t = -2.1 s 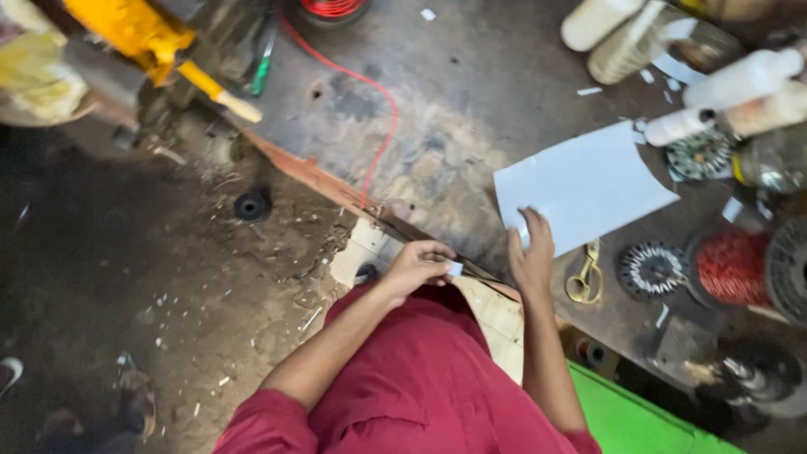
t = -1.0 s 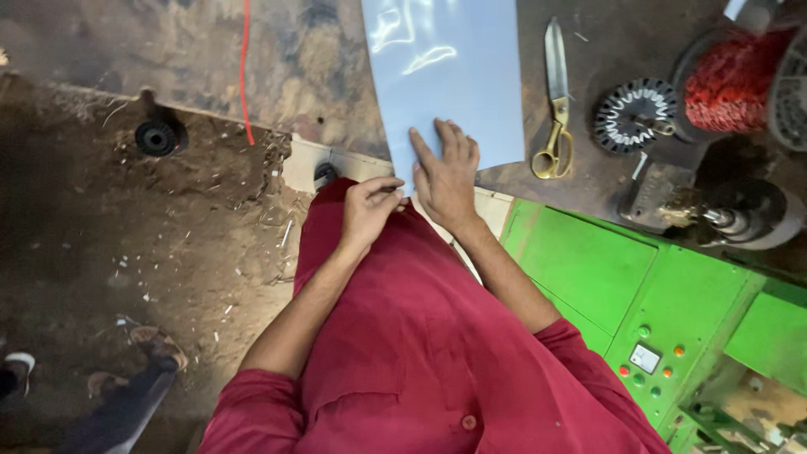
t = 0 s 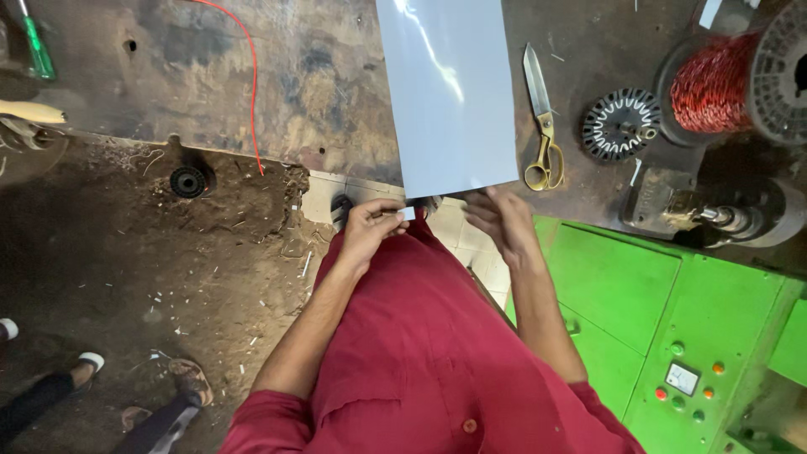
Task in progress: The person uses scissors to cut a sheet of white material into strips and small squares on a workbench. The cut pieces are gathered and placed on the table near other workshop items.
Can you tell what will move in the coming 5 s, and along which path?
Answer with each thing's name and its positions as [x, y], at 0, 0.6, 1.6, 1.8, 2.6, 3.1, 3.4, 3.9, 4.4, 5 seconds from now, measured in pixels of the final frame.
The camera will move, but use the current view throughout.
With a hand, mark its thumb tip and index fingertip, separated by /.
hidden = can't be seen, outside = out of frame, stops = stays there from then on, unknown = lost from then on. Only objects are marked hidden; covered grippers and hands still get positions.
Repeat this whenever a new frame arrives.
large glossy white sheet: [449, 78] [449, 78] [458, 92] [445, 99] [493, 99] [508, 122] [519, 129] [529, 137] [535, 144] [536, 148]
brass-handled scissors: [543, 124] [545, 130] [477, 199] [475, 199] [514, 251] [502, 232] [505, 230] stops
small white square piece: [407, 214] hidden hidden hidden [462, 171] [483, 175] [490, 180] [499, 181] [504, 181] [505, 180]
left hand: [400, 215]/[403, 206] [402, 225]/[415, 158] [426, 202]/[422, 196] [432, 209]/[428, 204] [457, 175]/[452, 161] [472, 179]/[469, 163] [478, 183]/[477, 168] [488, 184]/[486, 170] [495, 184]/[494, 170] [497, 183]/[495, 169]
right hand: [493, 189]/[483, 191] [545, 174]/[556, 159] [488, 224]/[489, 238] [487, 224]/[487, 238] [566, 282]/[525, 287] [543, 270]/[507, 270] stops

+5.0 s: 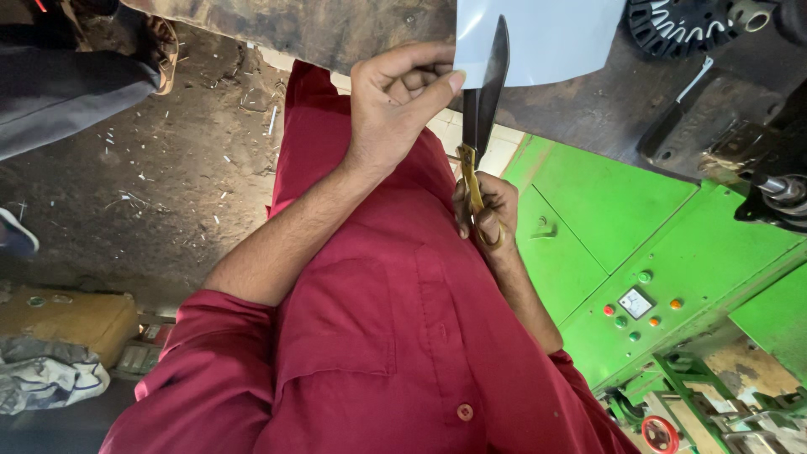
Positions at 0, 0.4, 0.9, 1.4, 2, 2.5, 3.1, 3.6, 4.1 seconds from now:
large glossy white sheet: [537, 18] [522, 18] outside outside outside outside outside outside outside
brass-handled scissors: [473, 141] [469, 141] [446, 119] [438, 111] [435, 106] [434, 106] [429, 108] [433, 104] [473, 171]
small white square piece: [468, 76] [452, 66] outside outside [190, 9] [356, 139] [364, 132] [361, 102] [368, 63]
left hand: [454, 77]/[456, 51] [437, 66]/[438, 39] outside outside [208, 14]/outside [366, 136]/[368, 120] [367, 133]/[368, 119] [364, 100]/[353, 91] [369, 68]/[355, 55]
right hand: [490, 217]/[457, 200] [485, 218]/[457, 204] [474, 165]/[468, 176] [474, 161]/[464, 163] [456, 149]/[455, 155] [455, 147]/[454, 154] [451, 148]/[451, 153] [465, 155]/[450, 155] [518, 218]/[482, 215]

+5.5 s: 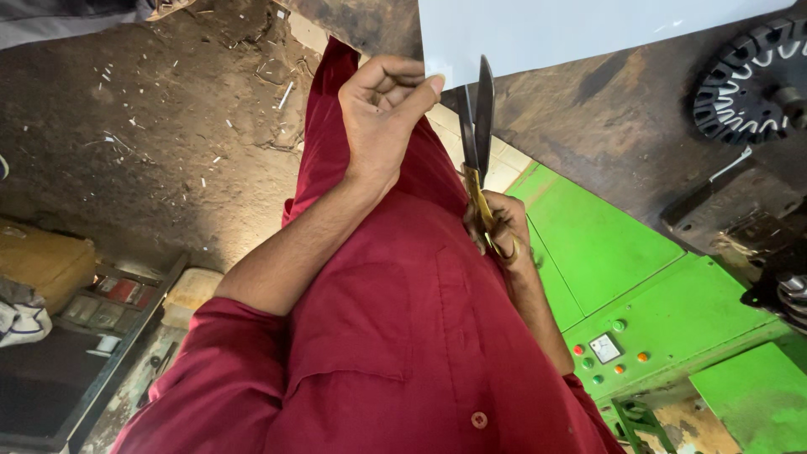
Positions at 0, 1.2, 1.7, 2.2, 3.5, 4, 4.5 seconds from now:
large glossy white sheet: [580, 15] [583, 14] outside outside outside outside outside
brass-handled scissors: [475, 166] [456, 148] [456, 150] [458, 142] [455, 139] [445, 129] [443, 124]
small white square piece: [439, 77] [437, 87] [439, 85] [386, 87] [388, 91] [417, 7] [415, 11]
left hand: [434, 83]/[425, 69] [433, 87]/[426, 76] [436, 85]/[428, 74] [381, 79]/[381, 63] [430, 72]/[432, 53] [422, 16]/[397, 7] [420, 14]/outside
right hand: [506, 233]/[468, 220] [442, 207]/[455, 208] [439, 195]/[450, 201] [442, 192]/[453, 198] [443, 192]/[455, 200] [438, 183]/[447, 193] [446, 175]/[443, 185]

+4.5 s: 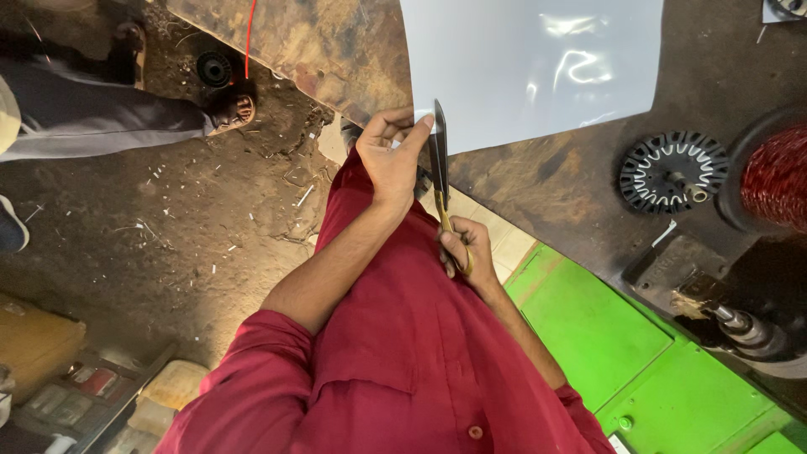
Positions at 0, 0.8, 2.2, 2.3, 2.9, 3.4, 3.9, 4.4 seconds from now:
large glossy white sheet: [535, 50] [538, 49] [526, 57] [525, 59] [530, 63] [529, 62] [532, 70] [528, 69]
brass-handled scissors: [441, 195] [442, 175] [436, 151] [435, 151] [438, 156] [439, 161] [440, 140] [439, 139]
small white square piece: [424, 117] [428, 121] [419, 90] [419, 90] [421, 96] [419, 68] [421, 81] [420, 79]
left hand: [427, 119]/[416, 110] [433, 118]/[422, 114] [420, 90]/[409, 67] [420, 90]/[409, 69] [421, 93]/[412, 68] [421, 63]/[404, 27] [423, 75]/[407, 40] [421, 73]/[403, 39]
right hand: [443, 232]/[441, 243] [429, 219]/[444, 230] [437, 187]/[436, 206] [432, 189]/[435, 206] [425, 195]/[435, 211] [435, 199]/[440, 219] [448, 176]/[442, 197] [432, 183]/[442, 198]

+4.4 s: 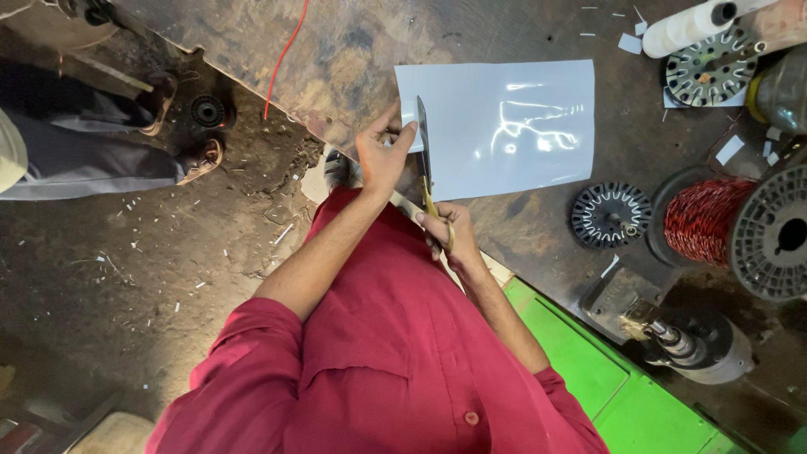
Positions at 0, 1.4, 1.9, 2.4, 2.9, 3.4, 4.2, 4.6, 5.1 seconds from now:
large glossy white sheet: [498, 129] [473, 82] [450, 32] [474, 65] [541, 63] [529, 124] stops
brass-handled scissors: [426, 179] [423, 127] [419, 120] [480, 96] [510, 104] [464, 214] [460, 205] [457, 212] [449, 228]
small white square piece: [411, 130] [411, 83] [410, 69] hidden hidden hidden [380, 198] [390, 212] [385, 205]
narrow white strip: hidden [413, 90] [412, 79] [402, 72] [453, 170] [458, 173] [448, 174] stops
left hand: [413, 126]/[399, 99] [410, 80]/[397, 50] [410, 65]/[402, 36] [396, 67]/[390, 26] [407, 168]/[411, 169] [396, 181]/[410, 173] [383, 202]/[384, 191] [394, 209]/[392, 207] [387, 203]/[388, 187]
right hand: [419, 215]/[428, 229] [423, 164]/[419, 185] [402, 160]/[408, 175] [459, 123]/[462, 137] [493, 148]/[498, 165] [458, 244]/[464, 257] [447, 237]/[453, 247] [446, 238]/[455, 250] [445, 257]/[452, 271]

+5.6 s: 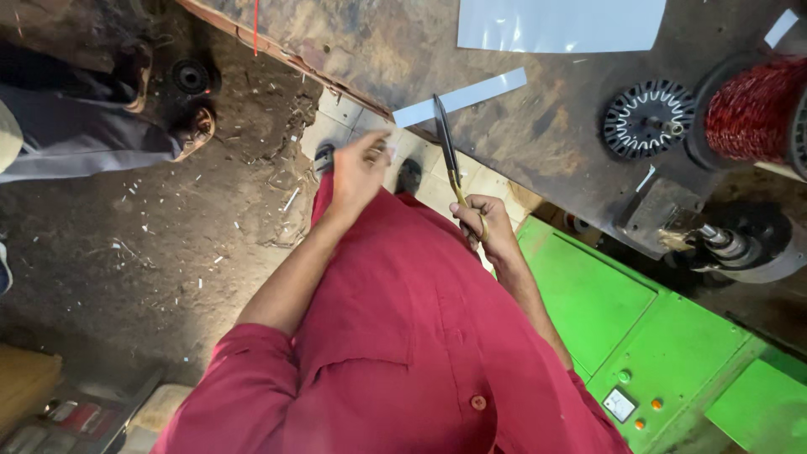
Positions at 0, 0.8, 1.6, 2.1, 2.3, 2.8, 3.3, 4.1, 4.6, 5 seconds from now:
brass-handled scissors: [453, 174] [454, 173] [454, 200] [438, 189] [436, 187] [457, 173] [452, 182] [450, 180] [451, 180] [461, 201]
small white square piece: [388, 153] [405, 125] [403, 121] [405, 122] [404, 124] [400, 109] [404, 114] [410, 122] stops
left hand: [392, 148]/[388, 127] [402, 126]/[398, 117] [400, 123]/[397, 115] [401, 123]/[399, 115] [401, 126]/[398, 118] [399, 109]/[395, 102] [394, 152]/[401, 129] [409, 126]/[405, 118] stops
right hand: [453, 207]/[462, 221] [452, 205]/[461, 219] [471, 228]/[469, 241] [445, 215]/[452, 233] [438, 223]/[452, 235] [453, 210]/[465, 224] [452, 209]/[462, 226] [450, 212]/[463, 226] [452, 211]/[464, 226] [476, 228]/[472, 241]

